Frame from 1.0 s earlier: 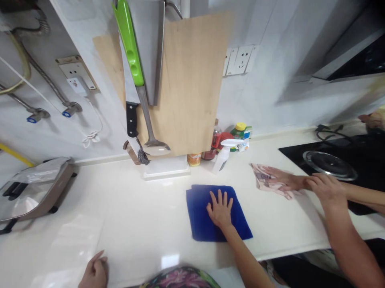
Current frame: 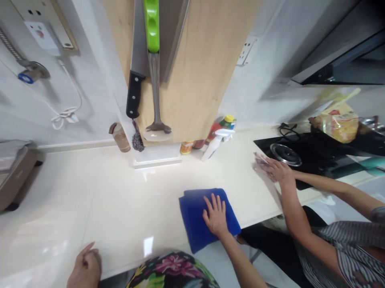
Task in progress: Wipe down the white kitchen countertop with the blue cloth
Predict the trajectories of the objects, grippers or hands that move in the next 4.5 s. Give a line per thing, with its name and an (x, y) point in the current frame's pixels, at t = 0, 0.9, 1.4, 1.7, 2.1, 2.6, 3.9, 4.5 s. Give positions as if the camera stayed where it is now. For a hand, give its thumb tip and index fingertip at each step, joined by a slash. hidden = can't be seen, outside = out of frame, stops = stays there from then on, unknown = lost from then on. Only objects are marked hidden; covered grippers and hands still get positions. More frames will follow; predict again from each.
blue cloth: (208, 218) (167, 189) (133, 199) (145, 205) (193, 203) (216, 213) (172, 195) (166, 168)
right hand: (207, 211)/(205, 198) (162, 184)/(165, 172) (124, 197)/(122, 185) (140, 201)/(137, 189) (190, 196)/(189, 185) (216, 211)/(219, 200) (176, 186)/(176, 183) (156, 167)/(156, 164)

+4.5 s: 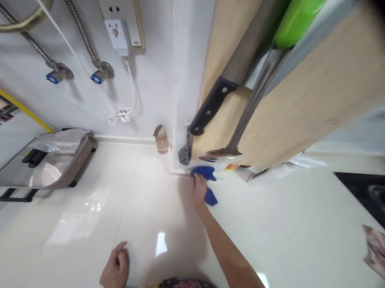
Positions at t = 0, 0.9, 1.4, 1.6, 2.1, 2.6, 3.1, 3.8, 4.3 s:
blue cloth: (205, 182) (180, 186) (233, 194) (248, 206) (190, 191) (172, 199) (201, 238) (252, 255) (184, 251)
right hand: (194, 179)/(194, 173) (181, 187)/(178, 185) (230, 192)/(229, 192) (241, 203)/(241, 202) (182, 193)/(184, 193) (168, 211)/(169, 208) (198, 254)/(197, 252) (242, 262)/(244, 265) (176, 267)/(177, 266)

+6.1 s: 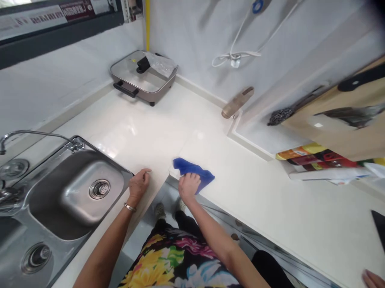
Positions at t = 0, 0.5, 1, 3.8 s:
blue cloth: (194, 174) (166, 158) (236, 165) (168, 114)
right hand: (185, 177)/(185, 178) (161, 165)/(161, 164) (230, 166)/(228, 168) (157, 118)/(160, 120)

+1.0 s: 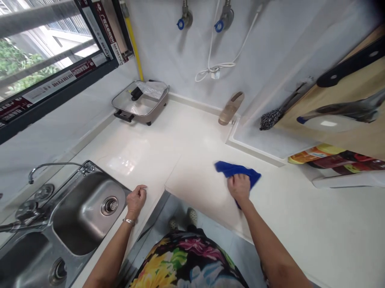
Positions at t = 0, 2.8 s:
blue cloth: (239, 175) (165, 131)
right hand: (231, 178)/(231, 179) (155, 136)/(158, 137)

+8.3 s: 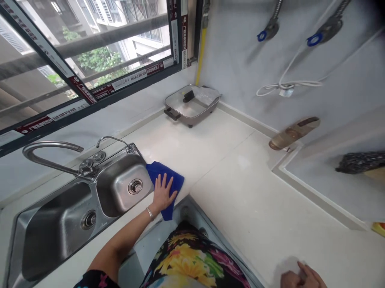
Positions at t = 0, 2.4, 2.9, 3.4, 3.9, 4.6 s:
blue cloth: (166, 184) (243, 135) (248, 129) (244, 145) (237, 180) (219, 165)
left hand: (175, 191)/(172, 177) (254, 141)/(255, 133) (262, 135)/(261, 126) (253, 155)/(258, 146) (240, 193)/(254, 186) (218, 175)/(230, 171)

